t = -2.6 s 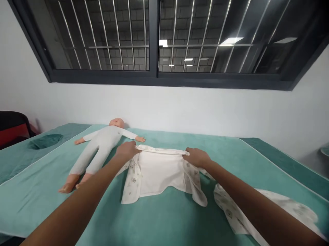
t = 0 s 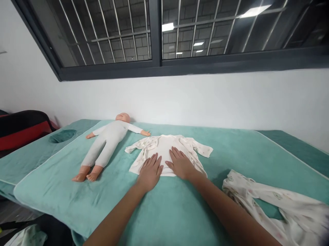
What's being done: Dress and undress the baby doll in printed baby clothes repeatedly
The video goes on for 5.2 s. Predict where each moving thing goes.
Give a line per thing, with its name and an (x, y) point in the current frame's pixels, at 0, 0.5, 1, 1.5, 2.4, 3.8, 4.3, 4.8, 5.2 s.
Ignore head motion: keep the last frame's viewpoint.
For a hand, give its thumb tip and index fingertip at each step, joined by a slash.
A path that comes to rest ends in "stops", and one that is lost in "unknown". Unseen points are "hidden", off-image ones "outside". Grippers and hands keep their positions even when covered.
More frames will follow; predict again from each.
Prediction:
white printed baby shirt: (166, 153) (168, 155) (167, 155) (168, 156) (167, 159) (158, 161) (165, 154) (167, 155) (173, 157)
left hand: (162, 167)/(162, 157) (144, 173)/(153, 167) (141, 174)/(150, 168) (143, 172)/(149, 168) (137, 175)/(144, 172) (134, 147)/(138, 148) (125, 144)/(128, 146) (124, 144)/(127, 145) (139, 174)/(144, 164)
right hand: (167, 162)/(170, 151) (193, 177)/(189, 174) (204, 176)/(201, 177) (206, 173)/(201, 176) (188, 168)/(181, 165) (155, 150)/(157, 144) (146, 157)/(145, 154) (145, 137)/(148, 137) (150, 140)/(149, 138)

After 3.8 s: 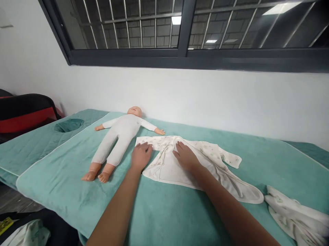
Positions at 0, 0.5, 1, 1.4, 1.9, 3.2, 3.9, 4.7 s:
white printed baby shirt: (177, 166) (188, 160) (191, 162) (199, 165) (196, 164) (192, 160) (190, 167) (207, 172)
left hand: (151, 147)/(154, 148) (141, 143)/(142, 145) (140, 143)/(143, 144) (158, 180)/(165, 169) (146, 164)/(144, 164) (155, 174)/(159, 171) (155, 175)/(157, 171) (213, 139)/(213, 142)
right hand: (174, 153)/(175, 146) (165, 161)/(163, 157) (164, 137)/(165, 137) (169, 141)/(167, 138) (168, 138)/(165, 135) (164, 151)/(162, 143) (226, 163)/(221, 158) (238, 161)/(232, 165)

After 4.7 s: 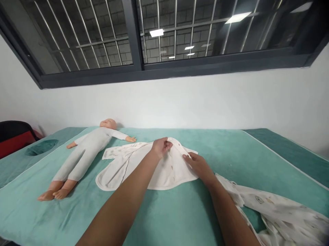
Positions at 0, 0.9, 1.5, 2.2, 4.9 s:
white printed baby shirt: (162, 169) (152, 167) (150, 168) (150, 168) (130, 166)
left hand: (169, 139)/(168, 141) (185, 173)/(188, 175) (190, 178)/(190, 181) (173, 166)/(176, 162) (81, 135)/(96, 140)
right hand: (185, 155)/(184, 159) (195, 135)/(195, 134) (192, 141)/(196, 140) (196, 138)/(198, 135) unknown

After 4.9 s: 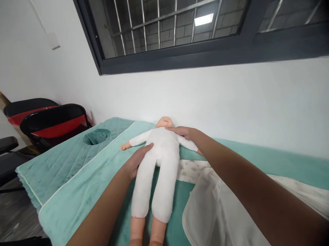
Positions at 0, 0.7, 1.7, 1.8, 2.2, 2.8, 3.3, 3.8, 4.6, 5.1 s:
white printed baby shirt: (226, 208) (226, 208) (252, 234) (251, 234) (257, 239) (258, 236) (271, 239) hidden outside outside
baby doll: (161, 150) outside outside outside outside (313, 226) (295, 232) (299, 239) (290, 242) (268, 227)
left hand: (155, 143)/(164, 149) outside (225, 186)/(225, 179) (214, 179)/(217, 179) (218, 174)/(215, 173) (224, 180)/(219, 184) (254, 166)/(253, 175) unknown

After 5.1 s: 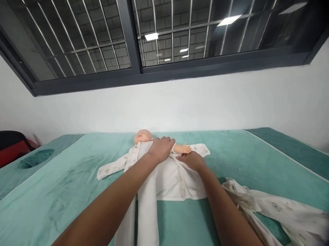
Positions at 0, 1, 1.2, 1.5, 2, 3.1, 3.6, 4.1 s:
white printed baby shirt: (172, 178) (168, 170) (150, 160) (139, 177) (119, 174) outside stops
white printed baby pants: (272, 210) (272, 210) (272, 210) (272, 210) (272, 210) (305, 223) (182, 185) (139, 200)
left hand: (167, 149)/(171, 147) (155, 141)/(159, 141) (145, 140)/(148, 141) (146, 147)/(148, 144) (126, 165)/(130, 160) (119, 174)/(124, 170) outside/(143, 213) (65, 204)/(90, 180)
right hand: (179, 156)/(183, 159) (164, 162)/(160, 147) (155, 175)/(148, 162) (164, 160)/(166, 167) (164, 158)/(168, 166) outside (159, 170)/(156, 168) (103, 222)/(120, 196)

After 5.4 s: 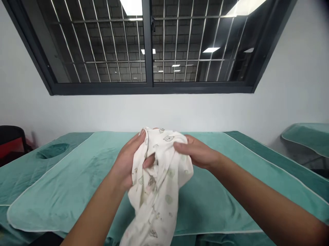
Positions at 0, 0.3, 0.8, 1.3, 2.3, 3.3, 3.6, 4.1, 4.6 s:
white printed baby pants: (159, 178) (171, 187) (163, 192) (168, 195) (168, 217) (165, 187) (160, 189) (163, 186) (159, 184)
left hand: (150, 133)/(160, 147) (166, 155)/(165, 155) (166, 179)/(167, 167) (166, 181)/(168, 170) (168, 191)/(168, 193) (163, 168)/(164, 169) (158, 160)/(163, 161) (166, 165)/(168, 161) (158, 156)/(160, 156)
right hand: (172, 146)/(162, 152) (171, 141)/(160, 148) (173, 150)/(162, 153) (174, 156)/(163, 156) (176, 194)/(173, 191) (179, 169)/(174, 167) (178, 170)/(173, 166) (166, 157)/(167, 156) (161, 161)/(156, 160)

